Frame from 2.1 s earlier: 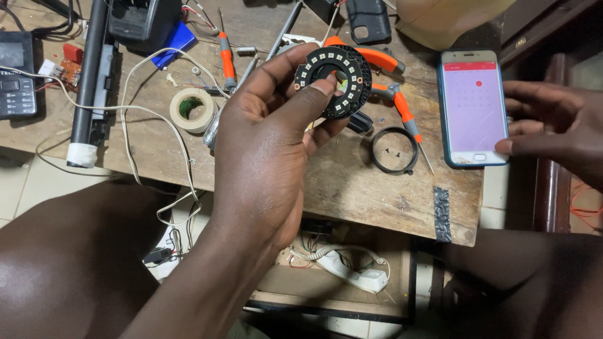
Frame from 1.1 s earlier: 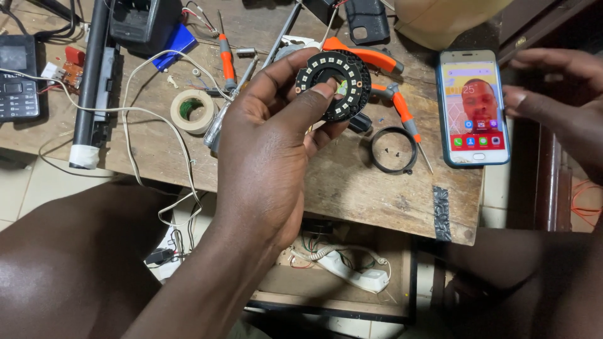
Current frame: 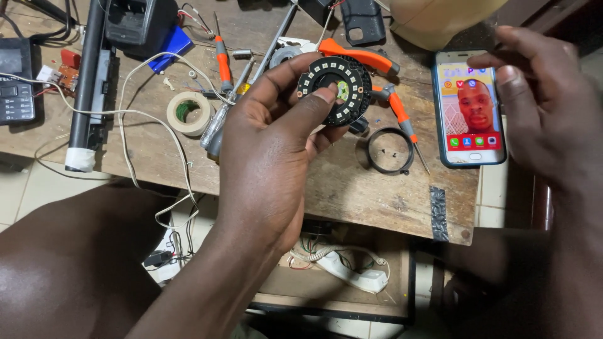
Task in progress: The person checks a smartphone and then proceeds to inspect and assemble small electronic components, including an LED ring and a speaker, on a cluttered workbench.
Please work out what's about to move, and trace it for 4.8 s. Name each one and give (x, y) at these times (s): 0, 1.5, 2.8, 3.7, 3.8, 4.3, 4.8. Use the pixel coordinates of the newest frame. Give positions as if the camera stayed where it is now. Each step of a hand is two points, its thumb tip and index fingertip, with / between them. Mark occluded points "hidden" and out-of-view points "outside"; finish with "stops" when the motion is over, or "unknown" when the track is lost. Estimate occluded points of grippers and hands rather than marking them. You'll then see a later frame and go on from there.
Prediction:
black LED ring circuit board: (332, 90) (342, 92) (345, 93) (346, 94) (347, 94) (347, 94) (369, 109)
black perforated round housing: (339, 89) (349, 90) (354, 91) (355, 92) (355, 93) (355, 93) (376, 108)
left hand: (328, 93)/(319, 60) (341, 92)/(332, 58) (343, 92)/(336, 57) (344, 94)/(337, 58) (343, 94)/(337, 60) (344, 92)/(337, 58) (370, 110)/(361, 72)
right hand: (511, 70)/(505, 32) (466, 113)/(516, 20) (515, 70)/(513, 32) (502, 77)/(494, 38) (497, 81)/(489, 41) (495, 81)/(525, 22) (410, 129)/(431, 76)

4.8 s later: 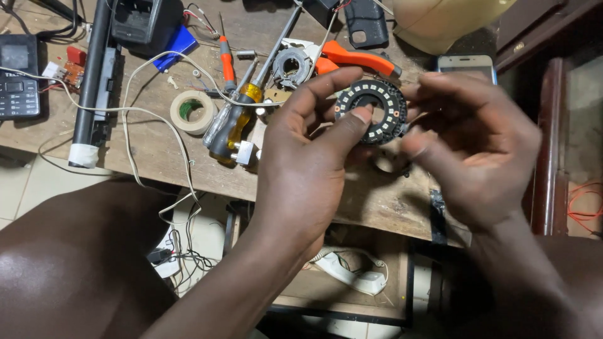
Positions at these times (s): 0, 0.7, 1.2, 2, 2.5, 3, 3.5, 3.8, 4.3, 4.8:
black LED ring circuit board: (367, 111) (376, 117) (391, 106) (393, 111) (394, 113) (401, 108) stops
black perforated round housing: (375, 110) (380, 115) (391, 108) (394, 112) (394, 113) (395, 111) (401, 108) (399, 104) (401, 103) (402, 108)
left hand: (369, 112)/(360, 74) (377, 114)/(376, 74) (391, 147)/(391, 63) (394, 150)/(398, 73) (399, 150)/(398, 73) (407, 152)/(395, 69) (406, 146)/(394, 65) (400, 144)/(390, 66) (404, 141)/(391, 65) (380, 121)/(393, 68)
right hand: (408, 132)/(429, 79) (389, 151)/(409, 91) (406, 141)/(425, 83) (407, 147)/(424, 90) (416, 135)/(425, 90) (426, 126)/(429, 89) (425, 130)/(435, 90) (419, 135)/(441, 95) (418, 135)/(438, 95) (425, 128)/(433, 85)

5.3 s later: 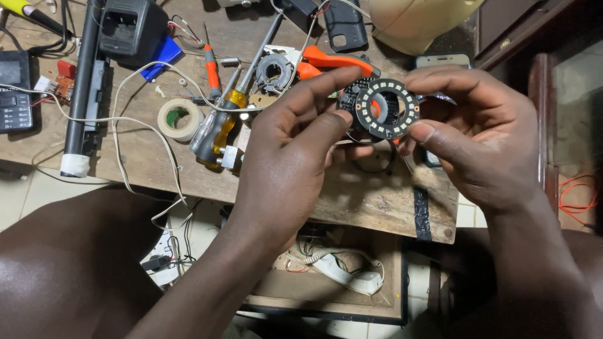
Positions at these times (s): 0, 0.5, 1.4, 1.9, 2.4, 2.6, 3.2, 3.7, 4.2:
black LED ring circuit board: (387, 109) (406, 104) (394, 108) (380, 115) (378, 110) (377, 110) (372, 109) (367, 108) (366, 109)
black perforated round housing: (368, 108) (363, 106) (350, 114) (362, 106) stops
left hand: (349, 112)/(364, 70) (353, 110)/(357, 70) (330, 98)/(325, 94) (329, 104)/(339, 83) (346, 114)/(354, 73) (345, 112)/(353, 71) (344, 110)/(352, 70) (340, 109)/(351, 72) (339, 107)/(352, 74)
right hand: (413, 130)/(416, 90) (441, 118)/(421, 92) (418, 132)/(425, 89) (402, 139)/(414, 93) (396, 133)/(407, 89) (395, 131)/(404, 91) (389, 131)/(400, 90) (387, 132)/(396, 89) (381, 131)/(394, 93)

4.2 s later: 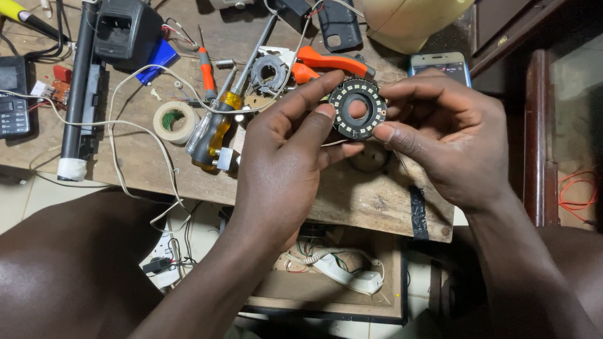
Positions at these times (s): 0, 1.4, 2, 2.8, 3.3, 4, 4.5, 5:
black LED ring circuit board: (358, 109) (360, 116) (359, 120) (360, 116) (365, 111) (375, 108) (378, 107) (385, 107)
black perforated round housing: (357, 108) (361, 115) (359, 121) (360, 116) (365, 110) (369, 106) (368, 104) (363, 102)
left hand: (330, 108)/(343, 74) (332, 105)/(350, 80) (331, 104)/(351, 84) (352, 113)/(350, 74) (337, 107)/(352, 73) (355, 118)/(358, 70) (355, 117)/(356, 69) (350, 117)/(349, 69)
right hand: (374, 130)/(386, 93) (390, 124)/(395, 104) (388, 127)/(393, 109) (387, 132)/(393, 102) (389, 124)/(386, 84) (377, 145)/(397, 81) (377, 141)/(402, 79) (377, 136)/(408, 76)

